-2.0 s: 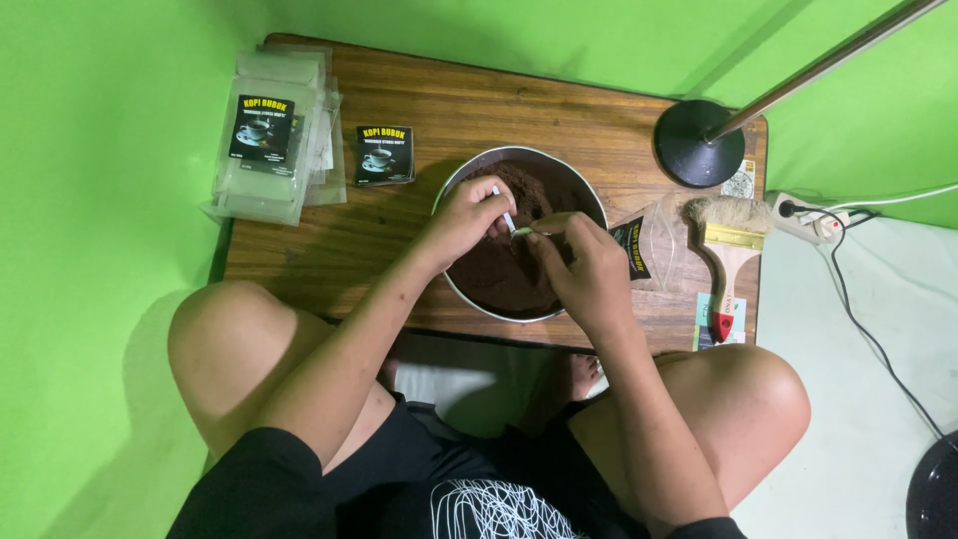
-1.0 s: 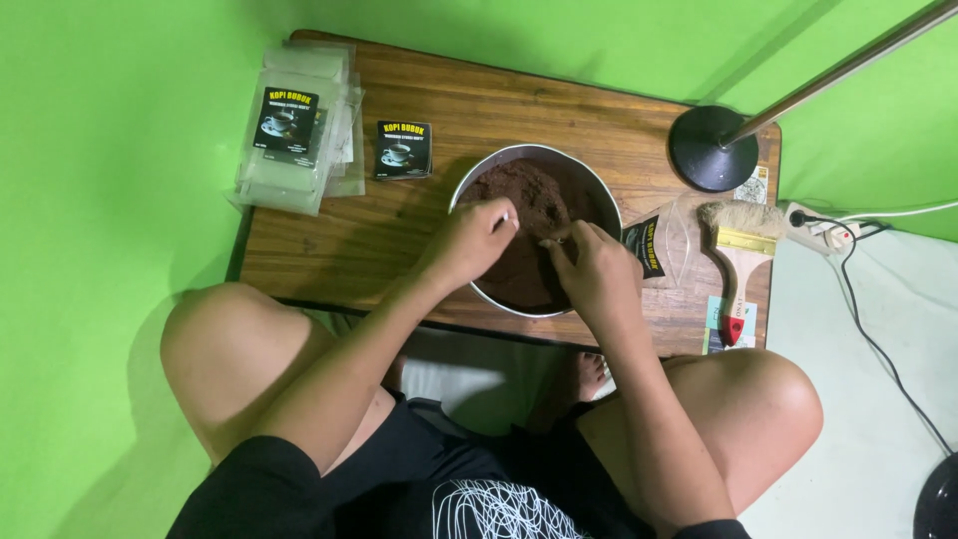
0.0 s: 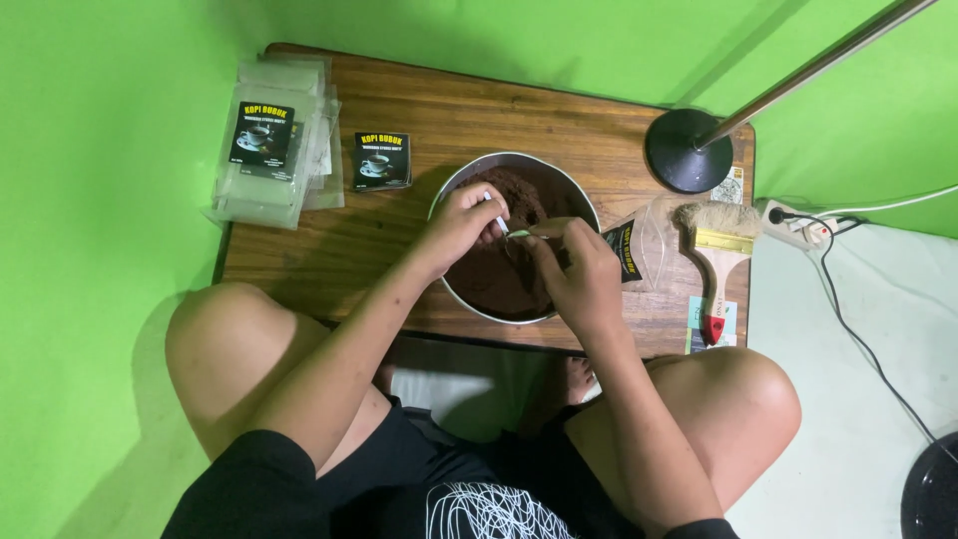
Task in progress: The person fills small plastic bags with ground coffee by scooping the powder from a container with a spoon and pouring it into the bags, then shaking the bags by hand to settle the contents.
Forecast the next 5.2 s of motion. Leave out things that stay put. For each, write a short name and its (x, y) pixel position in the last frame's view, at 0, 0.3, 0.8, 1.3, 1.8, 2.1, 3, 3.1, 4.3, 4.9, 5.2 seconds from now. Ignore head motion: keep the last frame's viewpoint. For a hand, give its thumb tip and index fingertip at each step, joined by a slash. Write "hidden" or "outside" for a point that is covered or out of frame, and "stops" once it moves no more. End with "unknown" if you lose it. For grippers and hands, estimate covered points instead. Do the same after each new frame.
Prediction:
white plastic measuring spoon: (500, 222) (500, 221) (502, 218) (486, 192) (523, 183) (554, 189) (541, 189) (501, 193) (493, 197) hidden hidden
small shiny metal spoon: (521, 234) (521, 234) (535, 227) (516, 255) (526, 254) (526, 254) (526, 254) (526, 254) (531, 203) (531, 230) (531, 242)
left hand: (505, 204)/(510, 214) (505, 204)/(510, 214) (502, 199)/(509, 210) (484, 169)/(492, 179) (522, 158)/(530, 169) (550, 163)/(557, 173) (536, 175)/(543, 181) (504, 179)/(508, 185) (491, 193)/(491, 197) (482, 219)/(481, 223) (482, 231)/(474, 242)
right hand: (527, 238)/(544, 242) (527, 237)/(539, 238) (549, 230)/(556, 225) (518, 256)/(536, 228) (712, 277)/(757, 168) (599, 324)/(649, 195) (585, 287)/(648, 180) (648, 278)/(682, 180) (538, 214)/(548, 212) (538, 228)/(552, 227) (535, 249)/(553, 248)

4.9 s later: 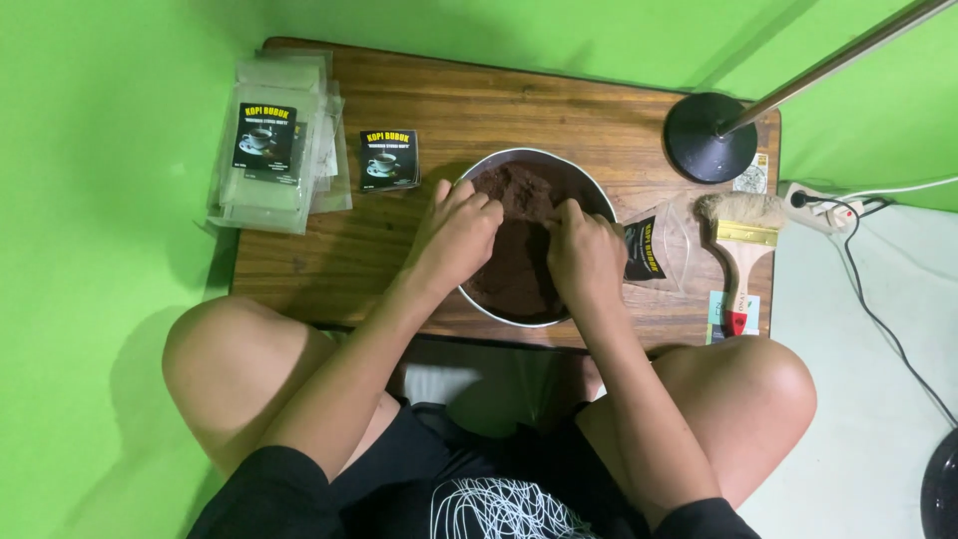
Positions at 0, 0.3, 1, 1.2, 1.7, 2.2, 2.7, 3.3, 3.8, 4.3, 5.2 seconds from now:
white plastic measuring spoon: hidden hidden (498, 225) (503, 225) (502, 225) (504, 224) (501, 222) (502, 225) (500, 221) (497, 222) (488, 202)
small shiny metal spoon: (545, 234) (544, 244) (528, 237) (530, 236) (535, 232) (530, 232) (525, 231) (534, 232) (524, 234) (539, 228) (540, 248)
left hand: (493, 219)/(492, 223) (493, 233)/(485, 244) (506, 216)/(511, 222) (510, 211)/(516, 219) (510, 212)/(516, 221) (509, 208)/(515, 217) (504, 206)/(511, 219) (508, 225)/(508, 229) (501, 204)/(508, 216) (499, 202)/(507, 212) (485, 181)/(494, 190)
right hand: (551, 227)/(566, 227) (548, 250)/(567, 249) (535, 246)/(542, 238) (537, 242)/(542, 236) (549, 236)/(555, 235) (551, 234)/(554, 230) (545, 232)/(547, 232) (545, 236)/(556, 235) (533, 237)/(546, 237) (561, 227)/(564, 223) (585, 258)/(578, 233)

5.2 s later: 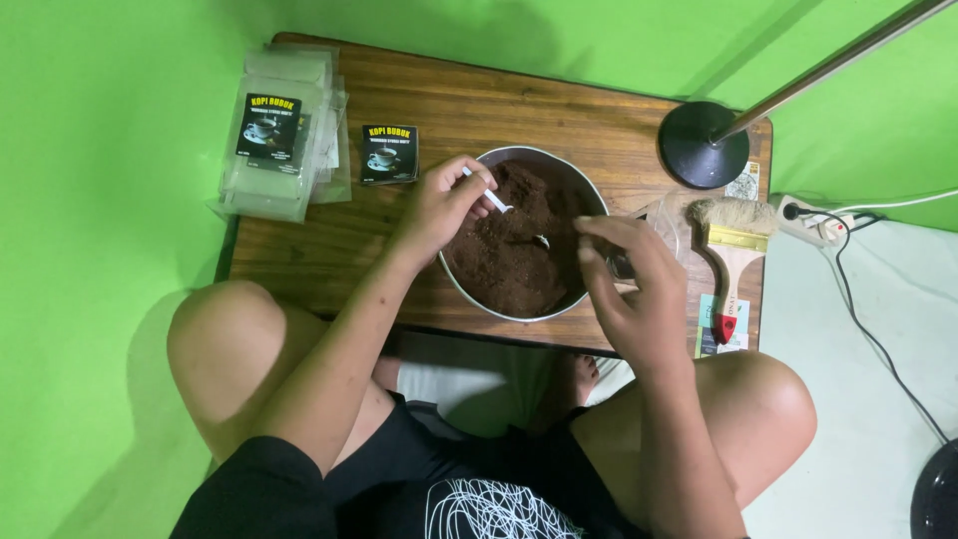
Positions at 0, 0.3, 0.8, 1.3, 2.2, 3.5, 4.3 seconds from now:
white plastic measuring spoon: (491, 196) (501, 191) (547, 192) (608, 226) (503, 193) (506, 200) (505, 203)
clear labeled pouch partly filled with coffee: (653, 234) (653, 234) (653, 234) (618, 226) (662, 221) (691, 225) (636, 239)
left hand: (489, 175)/(497, 185) (492, 173)/(500, 179) (536, 166)/(544, 177) (604, 230)/(606, 231) (498, 183)/(508, 190) (505, 190)/(515, 194) (504, 194)/(513, 200)
right hand: (585, 246)/(579, 221) (708, 256)/(760, 202) (574, 278)/(627, 174) (575, 252)/(602, 198) (609, 244)/(680, 164) (697, 245)/(714, 176) (616, 262)/(679, 169)

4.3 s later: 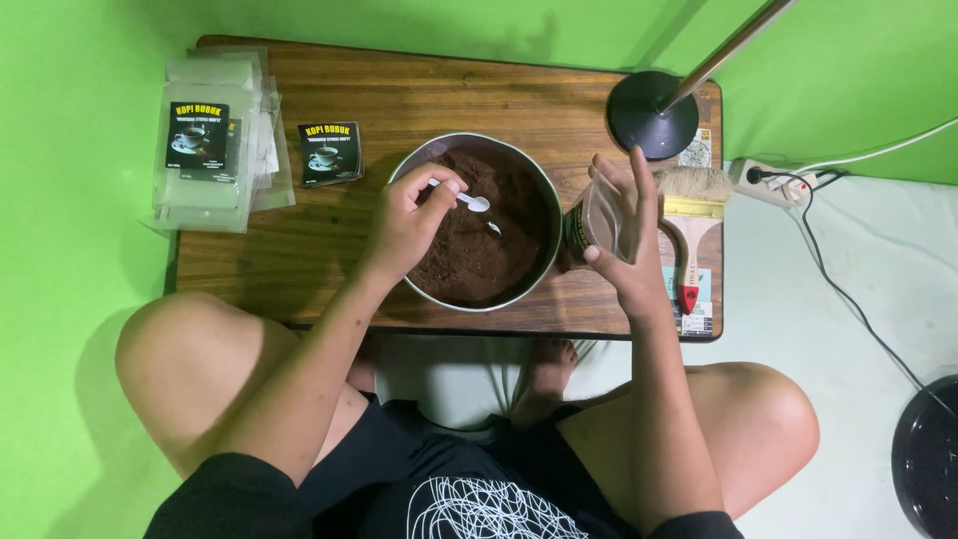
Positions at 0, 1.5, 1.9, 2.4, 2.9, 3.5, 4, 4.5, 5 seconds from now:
white plastic measuring spoon: (461, 196) (458, 218) (458, 212) hidden hidden hidden hidden hidden hidden
left hand: (459, 187)/(470, 193) (458, 218)/(458, 221) (455, 209)/(456, 218) (470, 215)/(469, 222) (462, 219)/(453, 230) (459, 215)/(458, 221) (458, 225)/(454, 230) (462, 227)/(457, 237) (466, 245)/(466, 257)
right hand: (578, 251)/(636, 148) (496, 247)/(492, 225) (501, 238)/(506, 231) (503, 226)/(509, 221) (519, 231)/(529, 228) (521, 233)/(535, 230) (533, 230)/(540, 232) (525, 240)/(534, 240) (526, 253)/(530, 251)

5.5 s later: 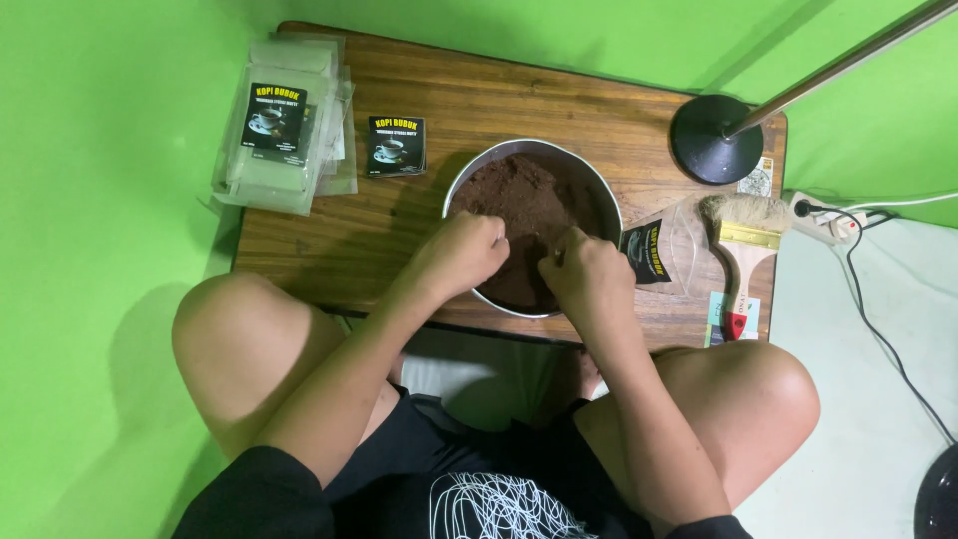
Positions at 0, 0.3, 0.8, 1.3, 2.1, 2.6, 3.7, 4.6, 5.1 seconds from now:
small shiny metal spoon: hidden (562, 229) hidden hidden hidden hidden (534, 224) (540, 240) (535, 232)
left hand: (503, 243)/(494, 259) (516, 220)/(509, 235) (507, 220)/(497, 235) (497, 216)/(488, 226) (493, 216)/(490, 216) (510, 249)/(502, 257) (518, 207)/(507, 221) (510, 229)/(503, 237) (505, 206)/(508, 210)
right hand: (557, 262)/(566, 262) (557, 236)/(568, 234) (550, 247)/(565, 245) (554, 241)/(567, 243) (558, 220)/(565, 222) (573, 252)/(572, 255) (544, 235)/(554, 230) (537, 247)/(547, 243) (544, 233)/(542, 226)

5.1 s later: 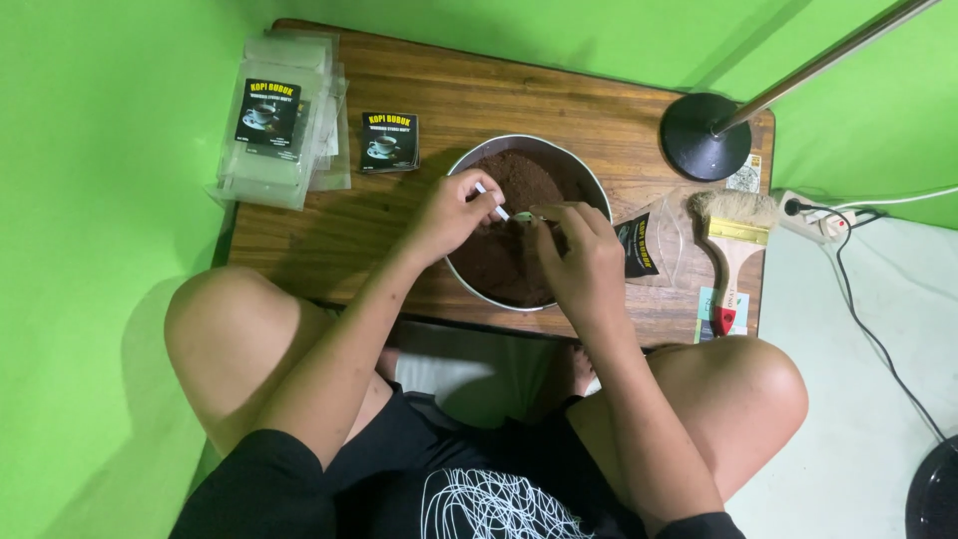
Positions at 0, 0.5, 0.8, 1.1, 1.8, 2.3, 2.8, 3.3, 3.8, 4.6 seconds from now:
white plastic measuring spoon: (497, 208) (491, 203) (479, 185) (481, 186) (487, 185) (493, 186) (544, 195) (607, 230) (491, 169) (496, 199)
small shiny metal spoon: (525, 217) (530, 214) (527, 236) (523, 251) (524, 237) stops
clear labeled pouch partly filled with coffee: (650, 244) (650, 244) (650, 244) (650, 244) (650, 244) (650, 244) (623, 246) (612, 247) (633, 229) (633, 229)
left hand: (499, 198)/(502, 202) (495, 187)/(499, 193) (479, 166)/(483, 176) (479, 171)/(484, 178) (486, 169)/(492, 175) (486, 172)/(490, 177) (534, 175)/(540, 184) (609, 225)/(610, 232) (490, 155)/(493, 163) (496, 193)/(494, 198)
right hand: (537, 223)/(535, 215) (543, 219)/(548, 216) (532, 244)/(538, 239) (521, 262)/(537, 259) (551, 232)/(545, 210) (736, 239)/(768, 192) (583, 265)/(648, 187) (569, 254)/(628, 194) (670, 248)/(698, 202) (518, 252)/(530, 244)

